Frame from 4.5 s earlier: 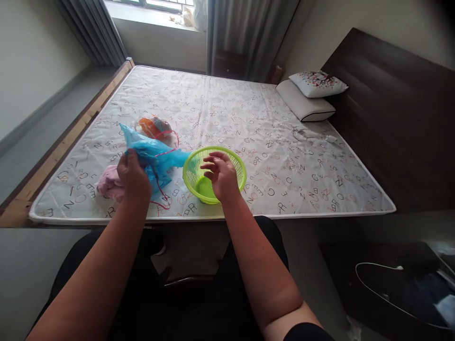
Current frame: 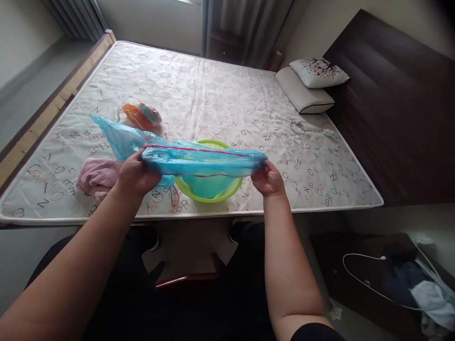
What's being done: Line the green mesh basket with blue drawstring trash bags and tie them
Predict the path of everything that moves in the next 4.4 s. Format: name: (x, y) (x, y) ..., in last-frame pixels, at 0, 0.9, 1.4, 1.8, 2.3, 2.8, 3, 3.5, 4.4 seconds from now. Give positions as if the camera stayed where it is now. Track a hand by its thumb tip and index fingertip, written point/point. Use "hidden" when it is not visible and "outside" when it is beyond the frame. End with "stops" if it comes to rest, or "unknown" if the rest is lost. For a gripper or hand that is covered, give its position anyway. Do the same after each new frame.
green mesh basket: (209, 180) (209, 180) (209, 180) (209, 180) (209, 198) (207, 201) (207, 198) (203, 191) (206, 176)
blue drawstring trash bag: (205, 163) (202, 179) (203, 183) (205, 184) (206, 194) (205, 198) (205, 197) (202, 192) (203, 178)
left hand: (148, 144)/(150, 142) (159, 165)/(160, 158) (183, 171)/(178, 168) (181, 162)/(176, 158) (187, 165)/(179, 171) unknown
right hand: (259, 157)/(260, 156) (246, 174)/(245, 164) (225, 177)/(230, 174) (237, 162)/(242, 167) (235, 164)/(236, 169) (233, 166)/(230, 167) (233, 169)/(234, 168) (240, 177)/(234, 177) (237, 169)/(236, 170)

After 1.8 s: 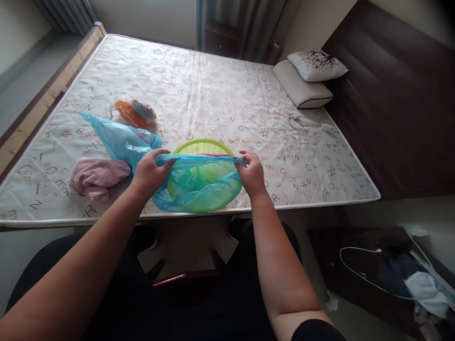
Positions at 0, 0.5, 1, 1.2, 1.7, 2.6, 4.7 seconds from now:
green mesh basket: (204, 174) (203, 198) (201, 200) (202, 197) (199, 190) (202, 174) (171, 207)
blue drawstring trash bag: (200, 182) (202, 192) (201, 196) (202, 195) (198, 190) (199, 176) (143, 207)
left hand: (176, 160)/(171, 156) (182, 163)/(174, 170) unknown
right hand: (233, 159)/(238, 164) (231, 162)/(232, 166) (230, 164)/(227, 164) (229, 166)/(231, 165) (236, 174)/(231, 175) (233, 166)/(232, 167) (152, 227)/(157, 228)

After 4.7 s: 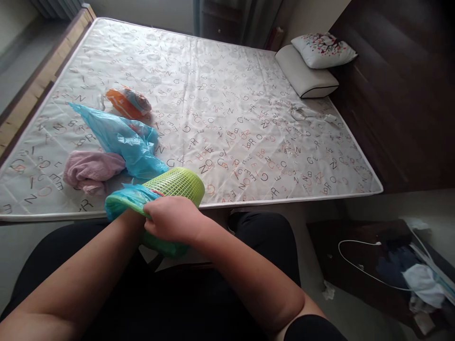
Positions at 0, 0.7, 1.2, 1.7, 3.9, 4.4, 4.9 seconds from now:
green mesh basket: (165, 201) (167, 180) (162, 198) (167, 182) (180, 168) stops
blue drawstring trash bag: (135, 201) (166, 175) (159, 193) (166, 179) (180, 179) stops
clear bag with orange contents: (128, 103) (128, 103) (128, 103) (128, 103) (47, 39) (147, 135) (154, 135)
right hand: (145, 221)/(150, 223) (200, 172)/(208, 174) (195, 180)/(203, 181) (200, 168)/(204, 171) (90, 60)/(91, 56) (155, 140)/(168, 128) (168, 163)/(180, 122)

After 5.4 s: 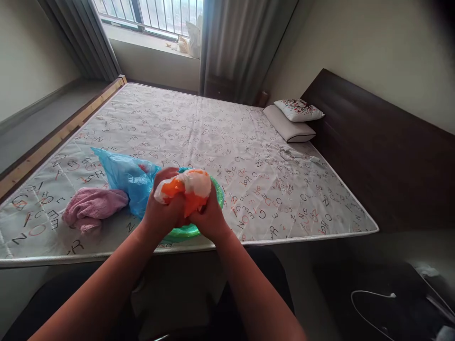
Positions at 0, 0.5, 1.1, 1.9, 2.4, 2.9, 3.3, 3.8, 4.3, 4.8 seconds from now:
green mesh basket: (193, 216) (193, 216) (193, 216) (193, 216) (193, 216) (193, 216) (193, 216) (184, 193) (186, 193) (182, 196)
blue drawstring trash bag: (186, 229) (186, 229) (186, 229) (183, 198) (185, 197) (186, 198) (187, 196) (184, 189) stops
clear bag with orange contents: (186, 190) (188, 189) (179, 213) stops
left hand: (178, 194)/(176, 174) (189, 189)/(185, 179) (159, 185)/(151, 176) (148, 191)/(151, 199) (151, 195)/(145, 187) (159, 195)/(163, 188) (165, 192)/(163, 183) (153, 191)/(144, 182) (155, 188)/(155, 192) (153, 202)/(151, 193)
right hand: (181, 211)/(197, 176) (196, 203)/(207, 169) (216, 192)/(211, 187) (217, 196)/(220, 196) (222, 187)/(224, 190) (213, 196)/(212, 200) (210, 195)/(208, 195) (223, 187)/(223, 179) (220, 191)/(219, 193) (217, 199)/(219, 201)

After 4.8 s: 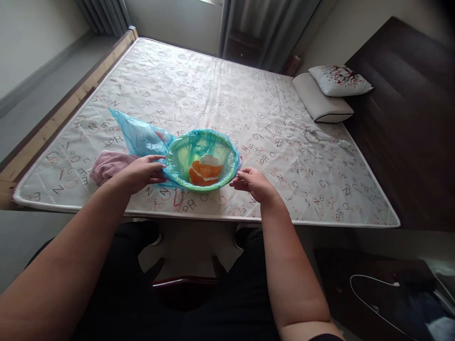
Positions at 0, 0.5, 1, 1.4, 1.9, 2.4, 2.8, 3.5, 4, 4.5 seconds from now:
blue drawstring trash bag: (202, 157) (204, 158) (206, 158) (208, 157) (202, 159) (201, 163) (197, 164) (201, 166) (211, 164) (210, 160)
left hand: (170, 168)/(168, 159) (176, 158)/(173, 144) (161, 143)/(176, 144) (161, 141)/(174, 144) (164, 144)/(173, 147) (168, 155)/(167, 148) (170, 159)/(172, 140) (177, 163)/(182, 155) (162, 141)/(168, 138) (172, 137)/(175, 128)
right hand: (234, 172)/(236, 175) (230, 173)/(237, 170) (237, 165)/(241, 162) (238, 166)/(244, 163) (233, 170)/(238, 169) (236, 160)/(237, 162) (232, 159)/(230, 164) (242, 154)/(245, 156) (268, 153)/(269, 151) (252, 147)/(250, 139)

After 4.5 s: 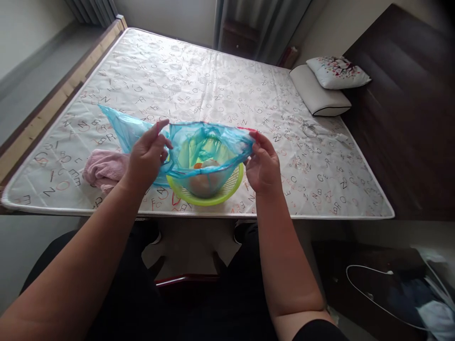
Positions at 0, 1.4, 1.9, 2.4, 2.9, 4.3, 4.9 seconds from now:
blue drawstring trash bag: (208, 158) (210, 165) (199, 155) (204, 161) (205, 158) (210, 159) (214, 157)
left hand: (167, 135)/(169, 124) (198, 156)/(197, 159) (175, 141)/(176, 146) (172, 147)/(172, 156) (117, 122)/(104, 119) (203, 163)/(205, 169) (152, 126)/(150, 140)
right hand: (251, 143)/(249, 135) (237, 163)/(223, 155) (203, 185)/(198, 160) (217, 177)/(214, 181) (220, 171)/(219, 170) (225, 152)/(226, 151) (246, 139)/(243, 143)

